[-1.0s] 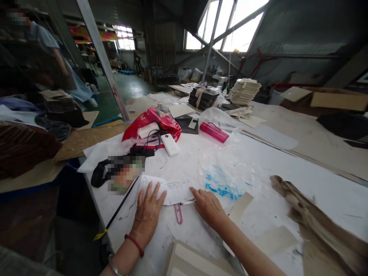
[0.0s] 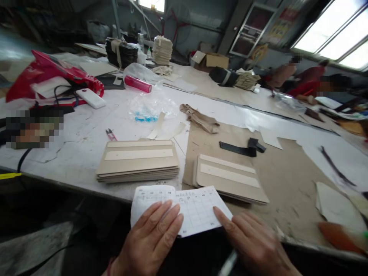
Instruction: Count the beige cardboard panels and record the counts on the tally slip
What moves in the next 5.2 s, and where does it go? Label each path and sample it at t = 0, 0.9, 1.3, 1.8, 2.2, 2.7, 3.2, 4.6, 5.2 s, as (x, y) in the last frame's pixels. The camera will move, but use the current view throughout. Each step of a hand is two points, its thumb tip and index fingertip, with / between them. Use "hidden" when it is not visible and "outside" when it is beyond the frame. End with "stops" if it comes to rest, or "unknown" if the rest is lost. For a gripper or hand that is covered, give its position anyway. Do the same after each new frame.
tally notebook with brown cover: (181, 209) (185, 218) (187, 214) (188, 212) (188, 213) stops
black and clear pen: (229, 263) (213, 235) (219, 224) (224, 225) (263, 230) (223, 220) (223, 219) (227, 223) (224, 221)
black pen cap: hidden (192, 236) (196, 224) (201, 223) (187, 215) (186, 216) (193, 231) stops
left hand: (164, 235)/(181, 218) (186, 235)/(189, 230) (186, 222)/(190, 224) (190, 220)/(195, 219) (180, 215)/(185, 215) (181, 218)/(186, 210) (185, 225)/(194, 218) stops
right hand: (226, 223)/(212, 207) (210, 232)/(196, 232) (212, 214)/(201, 224) (216, 211)/(208, 225) (250, 212)/(238, 224) (205, 209)/(203, 211) (212, 206)/(208, 213) (209, 210)/(209, 214) (208, 209)/(208, 214)

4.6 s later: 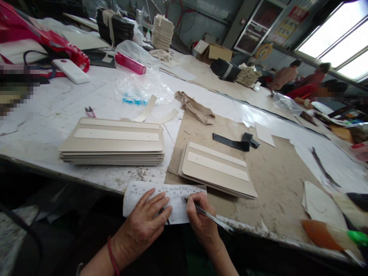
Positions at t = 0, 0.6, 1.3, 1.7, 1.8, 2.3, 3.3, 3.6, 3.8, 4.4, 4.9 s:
tally notebook with brown cover: (166, 202) (165, 202) (166, 201) (166, 201) (165, 201) (165, 201) (166, 201) (166, 201) (166, 203) (165, 209) (163, 214)
black and clear pen: (208, 215) (206, 213) (206, 213) (207, 213) (207, 213) (208, 214) (208, 214) (215, 214) (221, 214) (231, 251) (225, 237)
black pen cap: (168, 222) (168, 221) (168, 221) (168, 221) (168, 221) (168, 221) (169, 221) (169, 221) (169, 222) (170, 221) (172, 236)
left hand: (161, 217)/(173, 210) (162, 216)/(173, 210) (162, 216)/(173, 210) (162, 216)/(173, 210) (162, 215)/(173, 210) (161, 217)/(173, 210) (162, 215)/(174, 210) (162, 215)/(173, 210) (161, 216)/(173, 211) (160, 220)/(173, 212) (163, 235)/(175, 226)
right hand: (191, 201)/(190, 205) (190, 200)/(189, 205) (191, 199)/(190, 204) (192, 199)/(190, 204) (192, 200)/(190, 204) (192, 199)/(191, 204) (193, 200)/(191, 205) (198, 200)/(195, 204) (203, 199)/(200, 205) (209, 226)/(208, 214) (203, 223)/(200, 221)

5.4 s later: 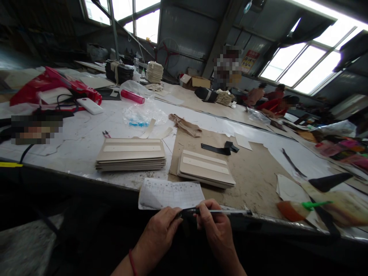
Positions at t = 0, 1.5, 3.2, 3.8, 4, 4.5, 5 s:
tally notebook with brown cover: (171, 195) (171, 195) (171, 197) (143, 164) (130, 147) (68, 110) (75, 110)
black and clear pen: (219, 212) (207, 217) (207, 200) (161, 161) (148, 150) (123, 129) (98, 123)
black pen cap: (185, 212) (184, 229) hidden hidden hidden (120, 126) (101, 125)
left hand: (180, 220)/(185, 214) (180, 240)/(187, 237) (153, 211)/(152, 217) unknown
right hand: (201, 205)/(199, 215) (194, 216)/(174, 222) (200, 207)/(201, 219) unknown

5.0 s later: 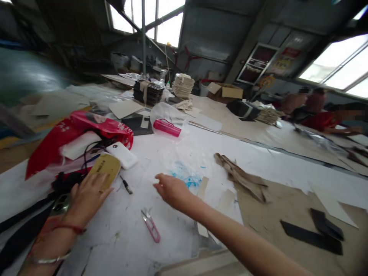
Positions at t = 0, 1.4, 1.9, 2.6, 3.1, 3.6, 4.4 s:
tally notebook with brown cover: (103, 172) hidden (88, 195) stops
loose beige strips: (212, 201) hidden (266, 269) hidden hidden hidden hidden

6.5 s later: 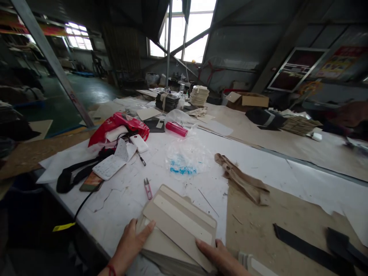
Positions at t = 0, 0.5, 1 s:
stack of beige cardboard panels: (179, 228) (183, 232) (176, 243)
left hand: (154, 219)/(146, 222) (151, 217)/(145, 219) (150, 228)/(145, 218)
right hand: (202, 237)/(204, 238) (194, 244)/(204, 243) (197, 267)/(209, 252)

